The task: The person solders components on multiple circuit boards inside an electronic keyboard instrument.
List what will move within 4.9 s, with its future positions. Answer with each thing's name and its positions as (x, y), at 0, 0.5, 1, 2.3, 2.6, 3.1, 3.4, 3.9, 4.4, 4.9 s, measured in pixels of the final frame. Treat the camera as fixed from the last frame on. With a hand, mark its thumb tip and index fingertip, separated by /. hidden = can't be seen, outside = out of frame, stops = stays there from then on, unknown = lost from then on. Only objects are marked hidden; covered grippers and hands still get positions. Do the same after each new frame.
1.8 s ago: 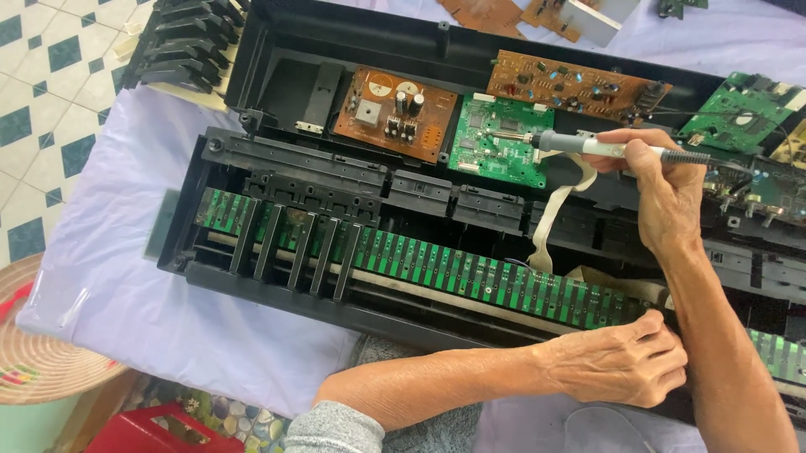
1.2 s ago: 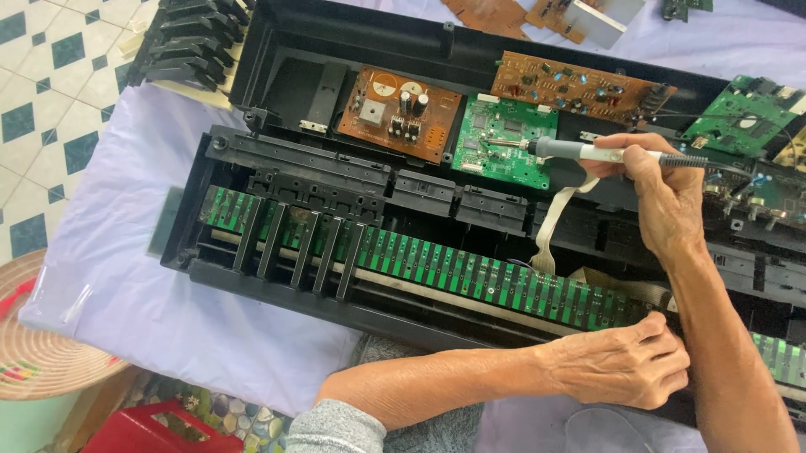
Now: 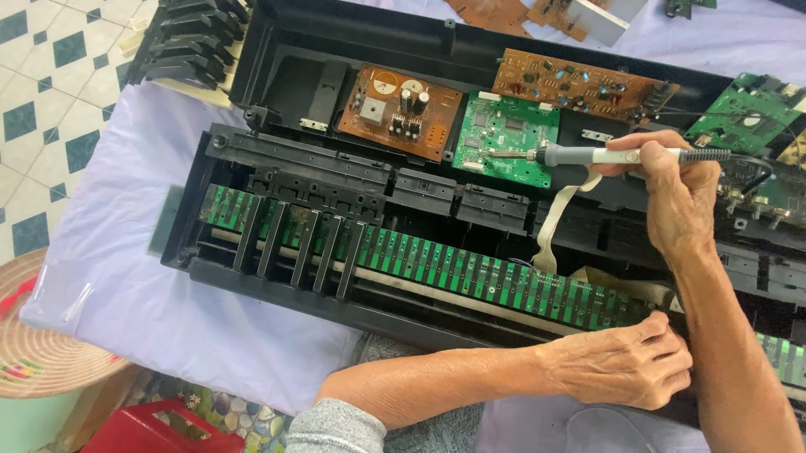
grey and white soldering iron: (604, 156) (608, 160) (610, 159) (604, 157) (608, 151) (605, 154) (613, 146) (602, 140) stops
right hand: (644, 149)/(616, 149) (652, 159)/(629, 154) (653, 155)/(627, 155) (647, 152)/(619, 151) (649, 145)/(623, 144) (644, 147)/(618, 148) (656, 143)/(630, 138) (645, 139)/(619, 135) stops

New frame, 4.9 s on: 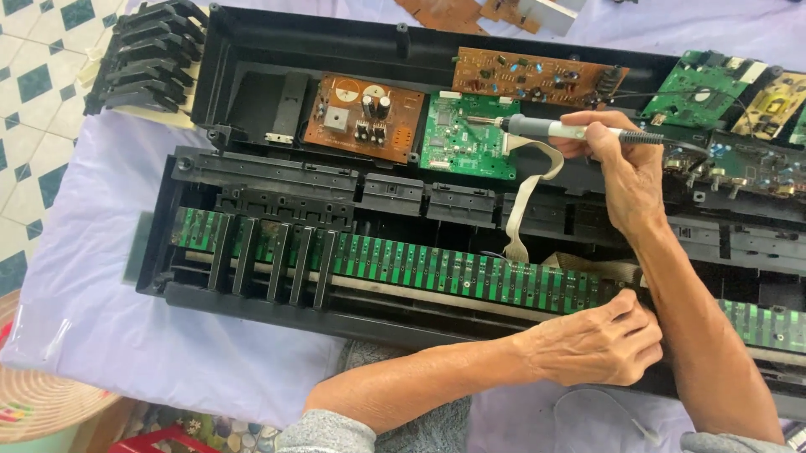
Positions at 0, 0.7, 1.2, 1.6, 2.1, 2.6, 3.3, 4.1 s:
grey and white soldering iron: (559, 130) (558, 132) (558, 132) (562, 131) (572, 137) (568, 143) (568, 145) (577, 144)
left hand: (635, 333)/(639, 333) (635, 333)/(639, 333) (634, 330)/(636, 332) (631, 329)/(634, 331) (631, 330)/(634, 332) (632, 331)/(637, 334) (634, 334)/(637, 336) (667, 334)/(668, 331)
right hand: (592, 129)/(571, 120) (590, 132)/(569, 123) (592, 129)/(569, 123) (596, 127)/(573, 122) (600, 126)/(587, 131) (596, 131)/(582, 134) stops

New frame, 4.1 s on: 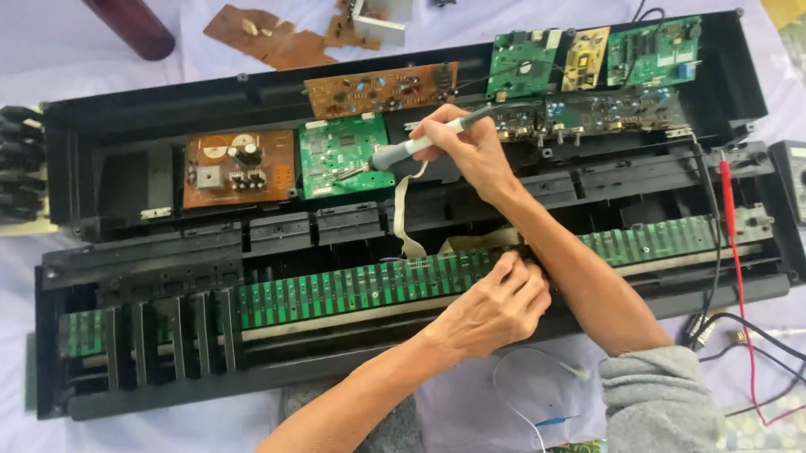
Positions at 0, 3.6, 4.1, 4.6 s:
grey and white soldering iron: (414, 145) hidden hidden (433, 134)

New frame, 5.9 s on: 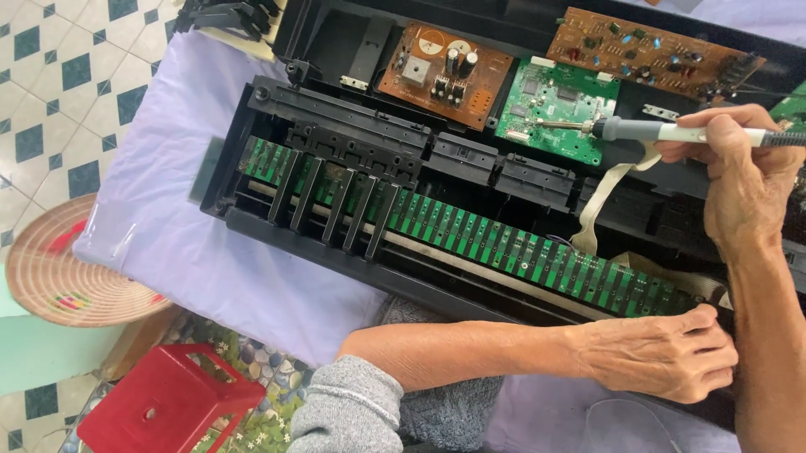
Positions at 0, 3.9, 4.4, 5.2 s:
grey and white soldering iron: (670, 132) (674, 131) (682, 136) (691, 135)
right hand: (715, 122)/(694, 123) (732, 119)/(702, 121) (725, 126)/(703, 131) (739, 126)/(714, 131)

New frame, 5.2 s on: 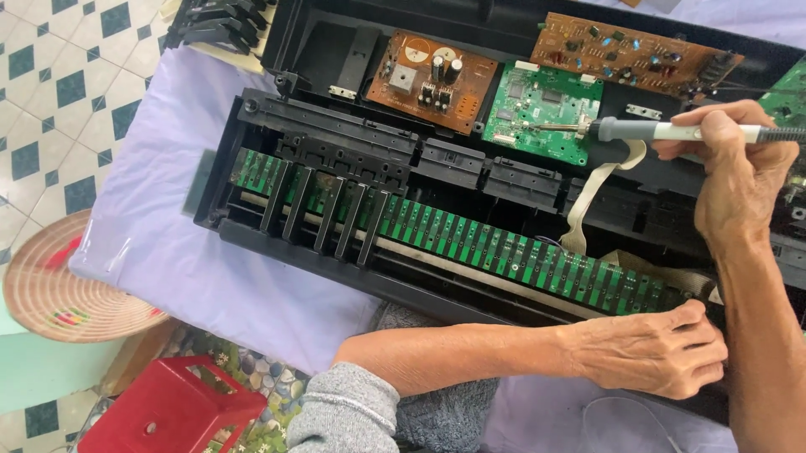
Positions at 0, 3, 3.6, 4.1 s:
right hand: (710, 121)/(688, 127) (717, 131)/(689, 121) (705, 123)/(683, 127) (694, 126)/(676, 129)

